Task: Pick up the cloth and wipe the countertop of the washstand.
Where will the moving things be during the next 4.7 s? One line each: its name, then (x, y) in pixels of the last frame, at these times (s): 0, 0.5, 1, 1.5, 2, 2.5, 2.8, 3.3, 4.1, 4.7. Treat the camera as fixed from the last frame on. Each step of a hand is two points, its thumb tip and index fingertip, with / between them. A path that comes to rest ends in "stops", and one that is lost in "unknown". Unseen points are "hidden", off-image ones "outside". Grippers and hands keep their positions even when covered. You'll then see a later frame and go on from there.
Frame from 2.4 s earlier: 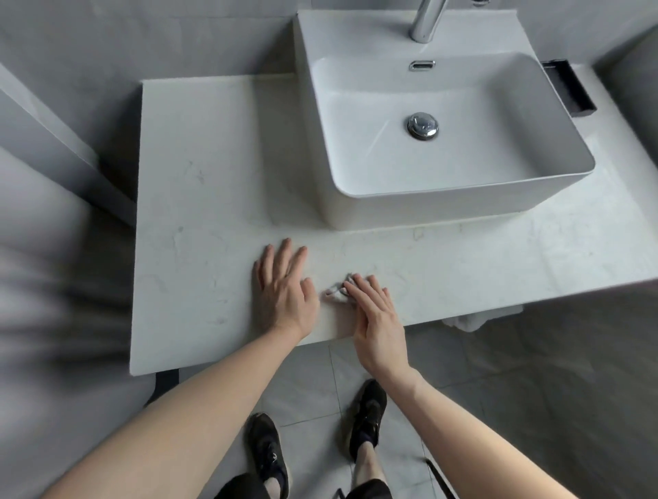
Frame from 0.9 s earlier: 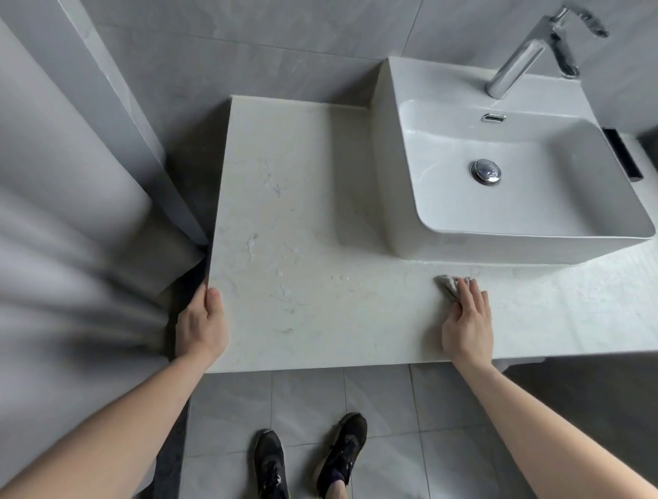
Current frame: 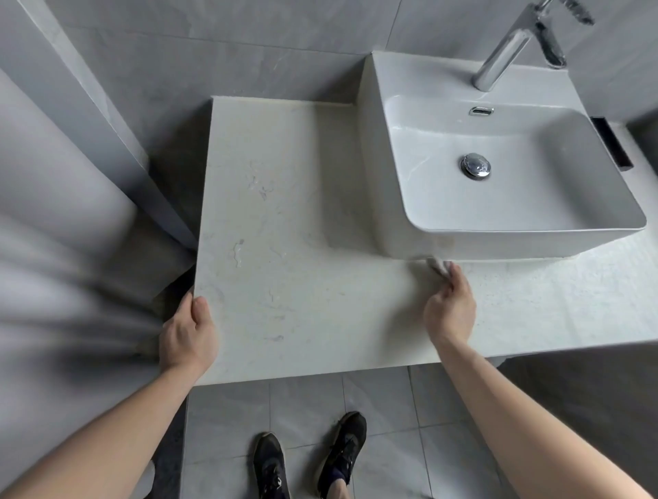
small grey-white cloth: (440, 269) (387, 266) (265, 285) (282, 230) (283, 360) (231, 223) (217, 262) (260, 373) (200, 269) (259, 359)
left hand: (197, 298)/(198, 292) (196, 298)/(201, 291) (197, 299)/(196, 290) (194, 297)/(194, 289) (195, 296)/(194, 284) (190, 296)/(202, 289) (186, 299)/(203, 319) (186, 300)/(196, 324) (183, 298)/(206, 308) (181, 298)/(204, 301)
right hand: (451, 296)/(447, 266) (380, 301)/(392, 265) (293, 311)/(275, 276) (295, 255)/(287, 229) (314, 368)/(281, 346) (258, 233)/(238, 211) (235, 271)/(220, 253) (294, 365)/(252, 360) (234, 280)/(206, 257) (297, 352)/(250, 338)

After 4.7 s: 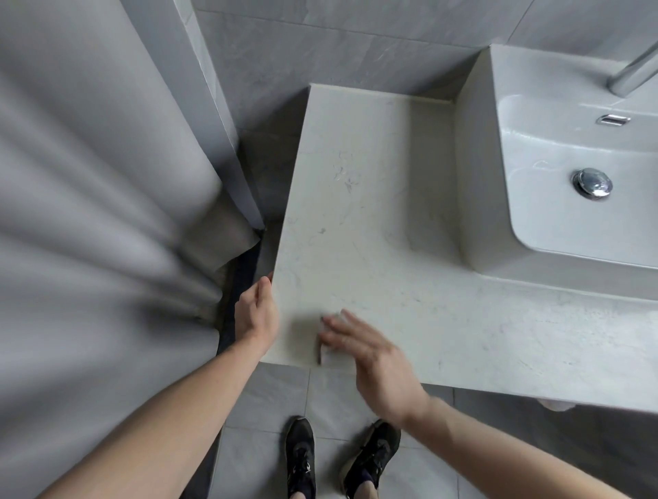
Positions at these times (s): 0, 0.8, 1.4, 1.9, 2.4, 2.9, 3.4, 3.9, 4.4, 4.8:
small grey-white cloth: (330, 351) (345, 321) (404, 144) (317, 179) (412, 112) (284, 135) (393, 100) (300, 104) (387, 98) (343, 113)
left hand: (263, 276)/(280, 283) (263, 277)/(270, 305) (283, 234)/(278, 229) (295, 210)/(290, 218) (298, 208)/(287, 210) (297, 205)/(284, 211) (297, 208)/(284, 212) (296, 205)/(283, 205) (298, 211)/(283, 211) (296, 208)/(281, 206)
right hand: (367, 351)/(324, 328) (361, 342)/(345, 313) (415, 150)/(404, 146) (331, 191)/(323, 184) (419, 123)/(421, 110) (302, 141)/(287, 140) (402, 111)/(399, 97) (315, 125)/(302, 115) (398, 107)/(390, 98) (349, 131)/(346, 116)

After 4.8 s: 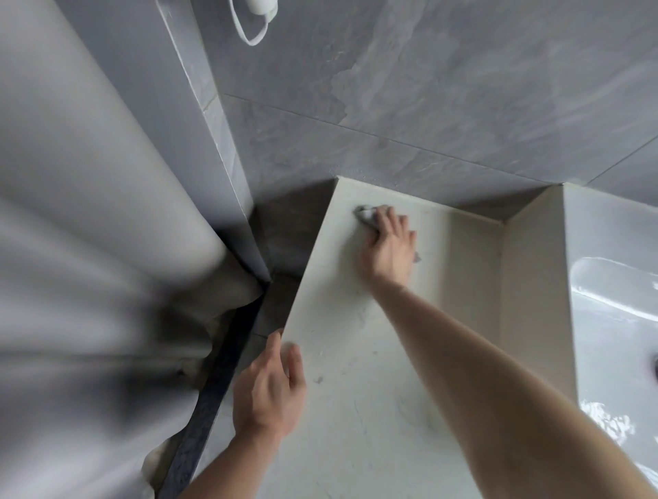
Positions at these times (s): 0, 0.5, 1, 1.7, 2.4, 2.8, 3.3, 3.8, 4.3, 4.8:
small grey-white cloth: (370, 217) (349, 217) (411, 277) (425, 317) (289, 261) (461, 255) (441, 257) (420, 272) (463, 241) (429, 386)
right hand: (374, 241)/(374, 219) (368, 239)/(345, 219) (417, 313)/(419, 277) (445, 349)/(434, 312) (309, 280)/(298, 256) (480, 279)/(468, 251) (447, 283)/(446, 261) (449, 295)/(431, 267) (472, 266)/(476, 239) (460, 415)/(443, 372)

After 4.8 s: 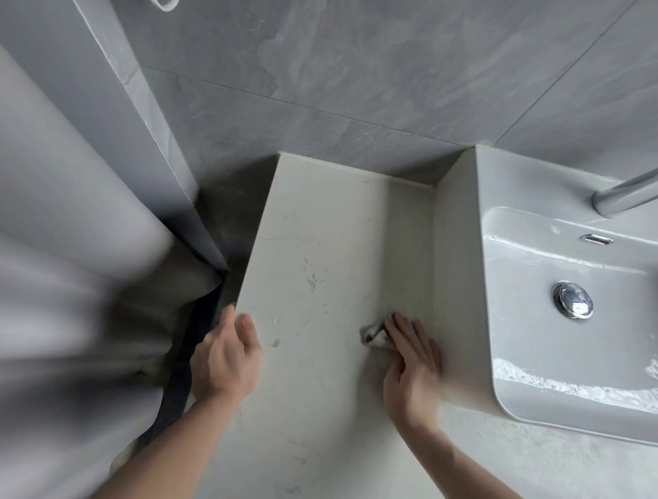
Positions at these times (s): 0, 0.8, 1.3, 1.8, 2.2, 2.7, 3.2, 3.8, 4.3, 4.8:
small grey-white cloth: (376, 335) (382, 238) (372, 322) (390, 273) (377, 376) (400, 298) (392, 388) (384, 290) (284, 385) (281, 275)
left hand: (242, 316)/(236, 308) (242, 317)/(234, 311) (243, 318)/(236, 315) (239, 320)/(232, 319) (242, 321)/(238, 323) (240, 320)/(234, 322) (239, 323)/(237, 331) (241, 320)/(238, 332) (241, 318)/(239, 326) (239, 316)/(238, 325)
right hand: (403, 356)/(388, 322) (386, 265)/(392, 240) (405, 357)/(390, 305) (401, 316)/(412, 270) (392, 439)/(396, 372) (414, 318)/(406, 296) (418, 454)/(414, 385) (399, 326)/(394, 289) (309, 416)/(289, 375) (298, 310)/(289, 269)

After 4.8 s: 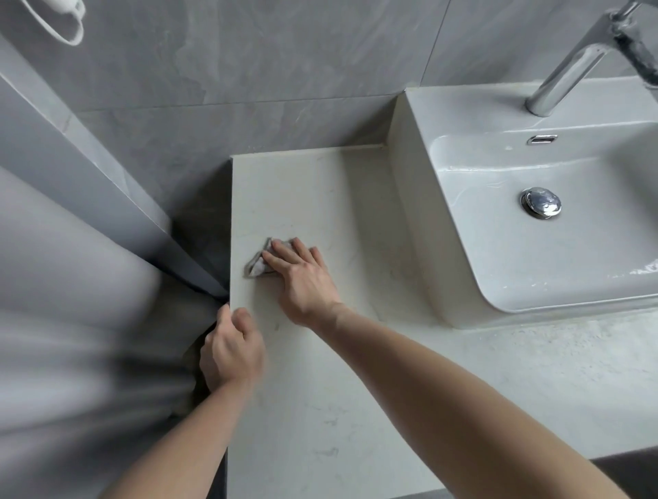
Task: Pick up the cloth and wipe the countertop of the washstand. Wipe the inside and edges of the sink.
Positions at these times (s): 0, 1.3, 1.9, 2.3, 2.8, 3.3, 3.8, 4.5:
small grey-white cloth: (263, 262) (432, 350) (374, 249) (359, 192) (307, 173) (296, 346) (462, 385) (632, 324)
left hand: (235, 311)/(238, 322) (236, 314)/(232, 318) (238, 313)/(239, 322) (241, 308)/(234, 313) (241, 304)/(228, 306) (236, 312)/(235, 320) (278, 394)/(265, 344) (442, 361)/(403, 331)
right hand: (288, 289)/(270, 256) (461, 395)/(443, 344) (388, 281)/(390, 243) (370, 217)/(370, 193) (323, 201)/(313, 175) (336, 371)/(300, 334) (507, 426)/(463, 376) outside/(638, 311)

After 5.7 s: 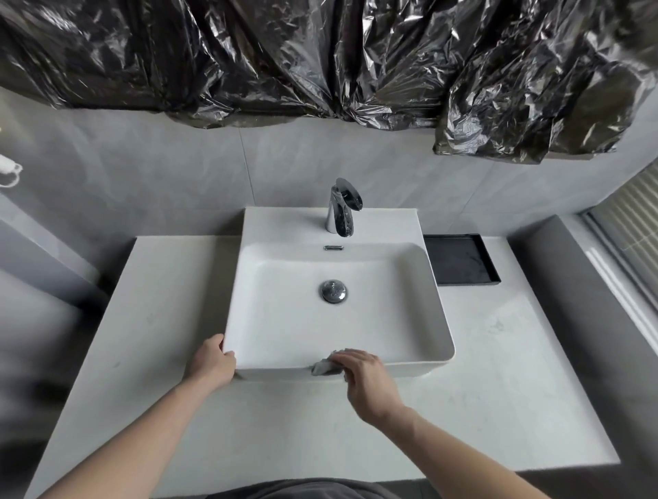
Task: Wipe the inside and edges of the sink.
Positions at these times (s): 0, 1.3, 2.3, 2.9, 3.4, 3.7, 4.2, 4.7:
small grey-white cloth: (328, 367) (419, 251) (428, 242) (385, 237) (283, 233) (271, 215) (296, 226) (266, 256)
left hand: (226, 353)/(229, 349) (230, 299)/(236, 293) (237, 297)/(229, 280) stops
right hand: (352, 372)/(330, 361) (433, 262)/(421, 248) (438, 261)/(426, 255) (372, 250)/(352, 236) (301, 254)/(285, 237) (282, 236)/(272, 219) (319, 248)/(304, 222) (285, 265)/(272, 253)

